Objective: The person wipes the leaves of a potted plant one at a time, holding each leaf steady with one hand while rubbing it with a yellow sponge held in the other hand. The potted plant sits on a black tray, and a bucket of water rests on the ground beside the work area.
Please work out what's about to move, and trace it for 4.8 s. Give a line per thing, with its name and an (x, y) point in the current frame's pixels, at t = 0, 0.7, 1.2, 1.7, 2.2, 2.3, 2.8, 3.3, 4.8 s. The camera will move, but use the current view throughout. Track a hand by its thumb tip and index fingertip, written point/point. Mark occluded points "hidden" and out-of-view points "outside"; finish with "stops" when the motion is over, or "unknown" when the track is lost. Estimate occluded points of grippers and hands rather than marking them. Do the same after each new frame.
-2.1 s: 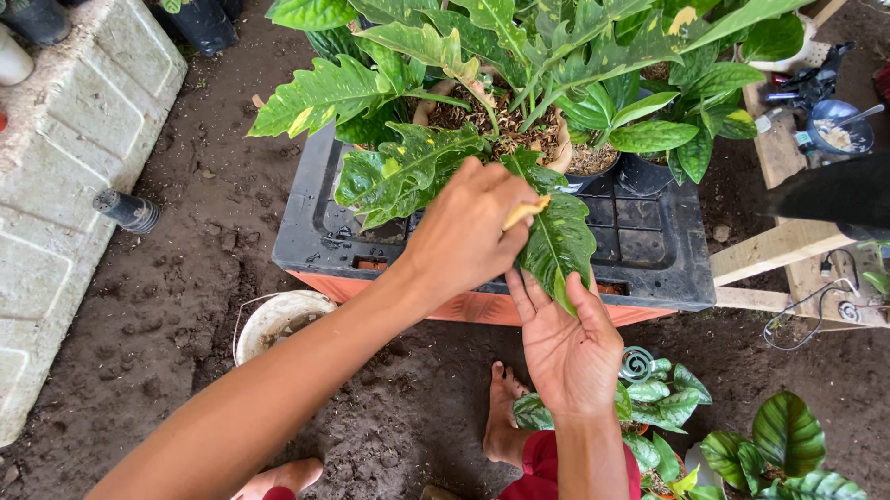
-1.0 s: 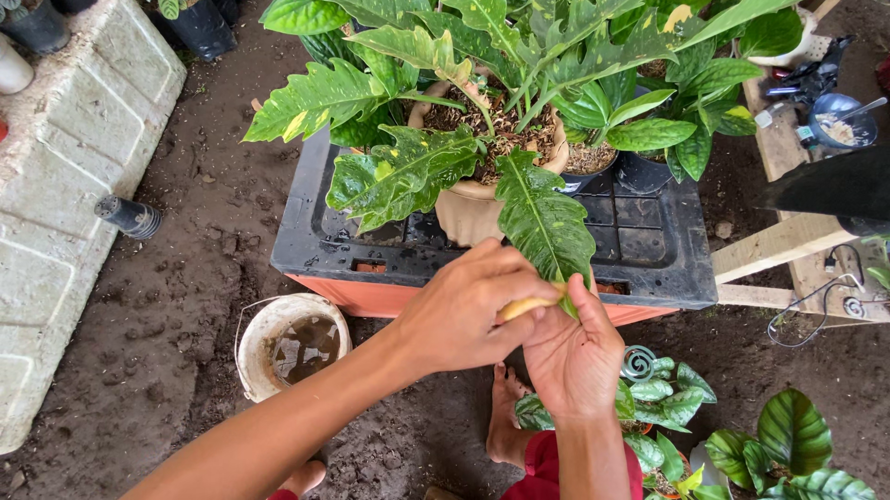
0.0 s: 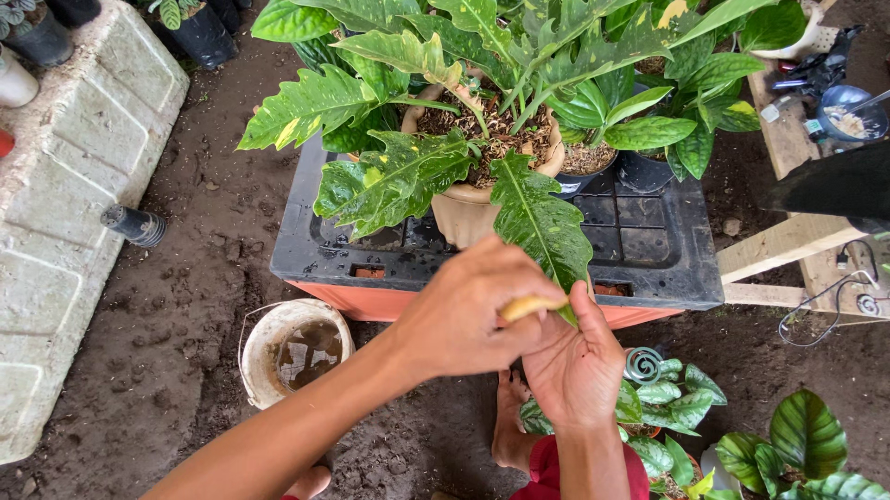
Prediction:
yellow sponge: (531, 306) (544, 321) (538, 185) (559, 253) (545, 173) (551, 190) (582, 272) (573, 353) hidden
left hand: (529, 314)/(555, 292) (535, 334)/(563, 314) (521, 198)/(530, 179) (533, 272)/(548, 251) (524, 193)/(530, 175) (528, 203)/(539, 185) (553, 288)/(566, 270) (539, 356)/(556, 342) (349, 191)/(350, 171)
right hand: (587, 285)/(541, 275) (593, 290)/(555, 267) (585, 283)/(564, 236) (589, 286)/(562, 248) (586, 285)/(564, 236) (588, 281)/(562, 234) (638, 290)/(564, 255) (660, 297)/(559, 243) (552, 206)/(533, 168)

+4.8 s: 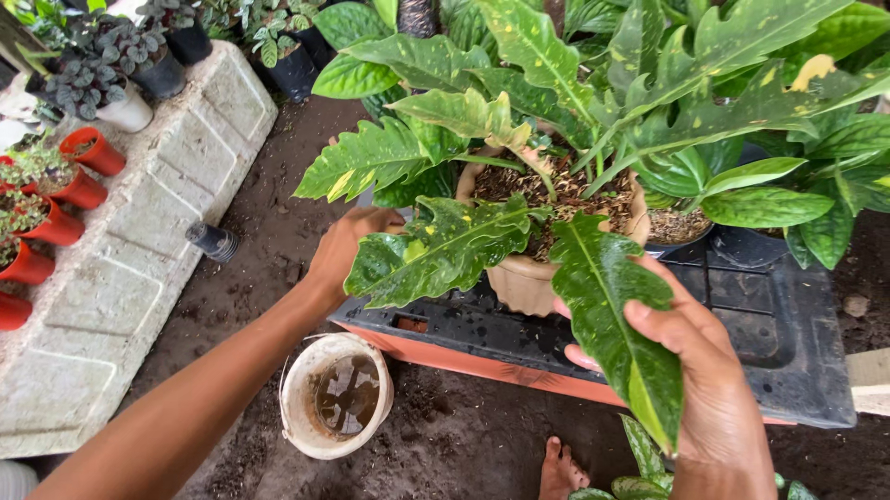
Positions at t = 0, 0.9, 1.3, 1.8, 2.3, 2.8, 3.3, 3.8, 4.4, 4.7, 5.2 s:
yellow sponge: hidden (203, 187) (584, 181) (605, 187) (607, 187) (601, 229) (594, 230) (616, 235) (616, 228) (593, 241) (585, 273)
left hand: (394, 248)/(399, 226) (225, 192)/(236, 174) (578, 207)/(577, 187) (586, 215)/(579, 185) (587, 217)/(586, 197) (569, 245)/(583, 240) (576, 248)/(582, 232) (602, 266)/(613, 259) (585, 246)/(611, 245) (559, 263)/(582, 263) (558, 291)/(581, 288)
right hand: (636, 311)/(611, 252) (619, 318)/(600, 267) (613, 325)/(590, 267) (625, 324)/(605, 265) (622, 325)/(599, 265) (621, 329)/(599, 267) (626, 342)/(610, 275) (627, 351)/(615, 275) (630, 356)/(623, 273) (632, 353)/(622, 273) (634, 349)/(626, 276)

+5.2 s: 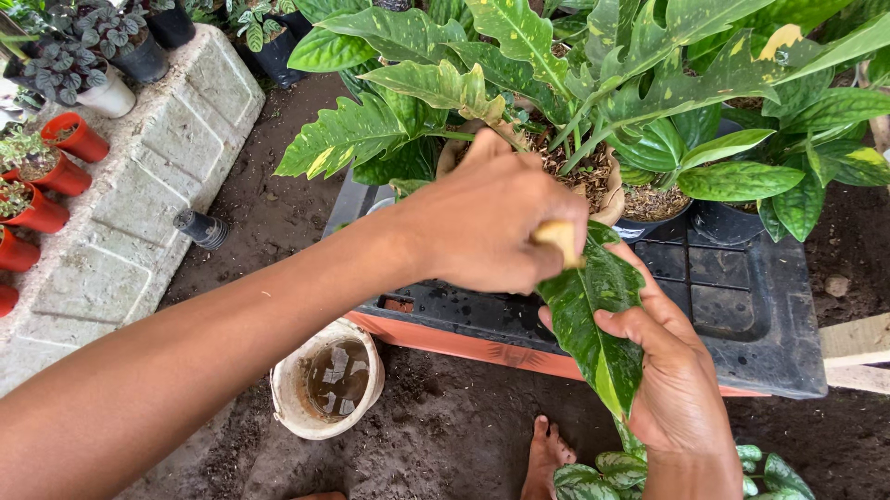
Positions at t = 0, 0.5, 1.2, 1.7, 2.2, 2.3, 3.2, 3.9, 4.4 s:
yellow sponge: (558, 240) (553, 269) (563, 287) (566, 291) (550, 346) (563, 307) (599, 400) (605, 371) (571, 182)
left hand: (532, 259)/(554, 256) (525, 268)/(546, 278) (531, 293)/(544, 299) (538, 297)/(559, 295) (535, 354)/(567, 347) (534, 330)/(568, 320) (552, 417)/(578, 401) (563, 423)/(595, 401) (540, 201)/(541, 175)
right hand: (606, 316)/(602, 247) (606, 318)/(603, 248) (610, 320)/(602, 239) (610, 330)/(597, 240) (613, 330)/(599, 234) (610, 326)/(598, 231) (605, 330)/(600, 233) (604, 328)/(605, 227) (594, 335)/(586, 243)

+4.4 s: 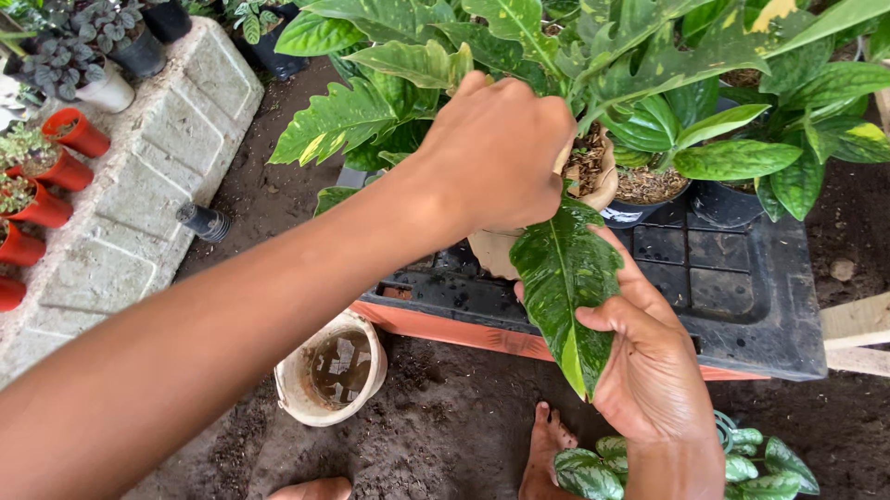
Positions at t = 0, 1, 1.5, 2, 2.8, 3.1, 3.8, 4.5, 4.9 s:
yellow sponge: (562, 161) (560, 148) (560, 142) (573, 167) (566, 180) (542, 202) (542, 204) (567, 197) (591, 213)
left hand: (531, 181)/(532, 154) (549, 163)/(549, 129) (528, 174)/(533, 161) (547, 204)/(556, 195) (541, 196)/(547, 188) (513, 223)/(531, 226) (524, 222)/(536, 212) (545, 216)/(564, 212) (584, 233)/(596, 224)

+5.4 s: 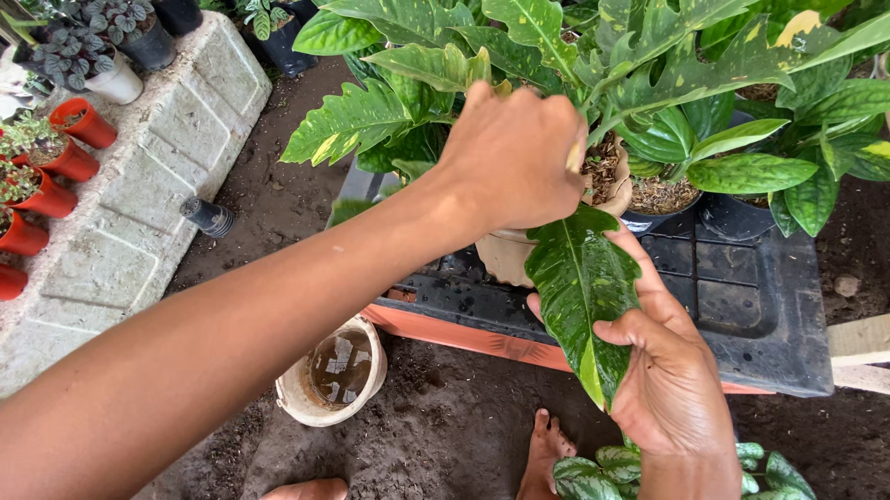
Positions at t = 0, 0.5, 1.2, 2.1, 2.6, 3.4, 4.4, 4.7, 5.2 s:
yellow sponge: (574, 157) (589, 169) (617, 242) (597, 306) (557, 249) (543, 328) (566, 368) (551, 286) (591, 392)
left hand: (562, 188)/(564, 175) (568, 191)/(565, 175) (601, 270)/(611, 259) (584, 312)/(607, 307) (546, 272)/(574, 257) (534, 334)/(610, 269) (562, 378)/(615, 269) (542, 311)/(564, 192) (576, 413)/(642, 283)
right hand: (600, 324)/(599, 226) (598, 324)/(598, 223) (604, 327)/(610, 236) (601, 341)/(600, 254) (598, 344)/(591, 245) (602, 339)/(599, 235) (612, 318)/(600, 237) (606, 321)/(598, 232) (652, 304)/(627, 284)

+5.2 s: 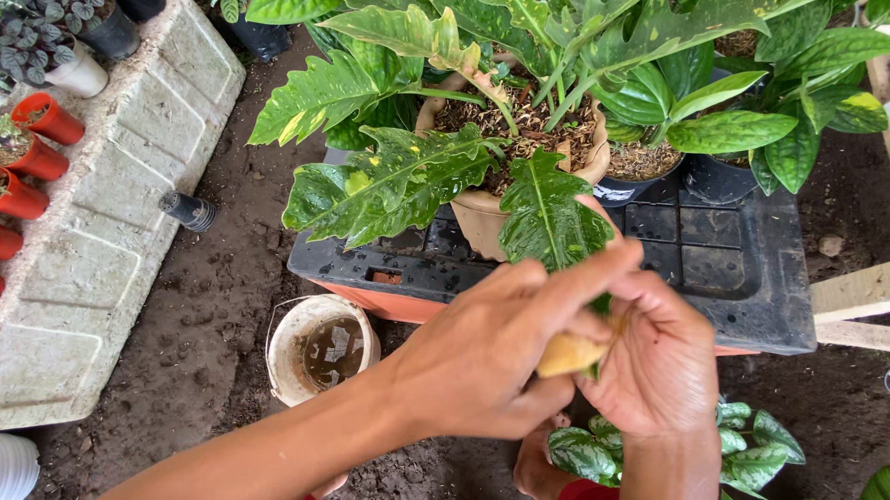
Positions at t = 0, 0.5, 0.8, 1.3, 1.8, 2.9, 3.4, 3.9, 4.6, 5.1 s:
yellow sponge: (570, 354) (574, 257) (579, 360) (530, 319) (504, 261) hidden hidden (294, 196) (555, 218) (544, 126)
left hand: (558, 377)/(616, 240) (564, 279)/(586, 140) (569, 376)/(641, 258) (520, 337)/(560, 219) (498, 285)/(506, 168) (339, 219)/(336, 168) (372, 192)/(379, 169) (304, 204)/(320, 195) (557, 243)/(565, 217) (508, 140)/(526, 122)
right hand: (631, 263)/(604, 244) (621, 264)/(582, 195) (632, 262)/(578, 200) (587, 287)/(586, 194) (589, 288)/(587, 197) (600, 247)/(555, 201) (590, 257)/(564, 189) (575, 277)/(566, 220) (577, 285)/(571, 204) (572, 290)/(570, 194)

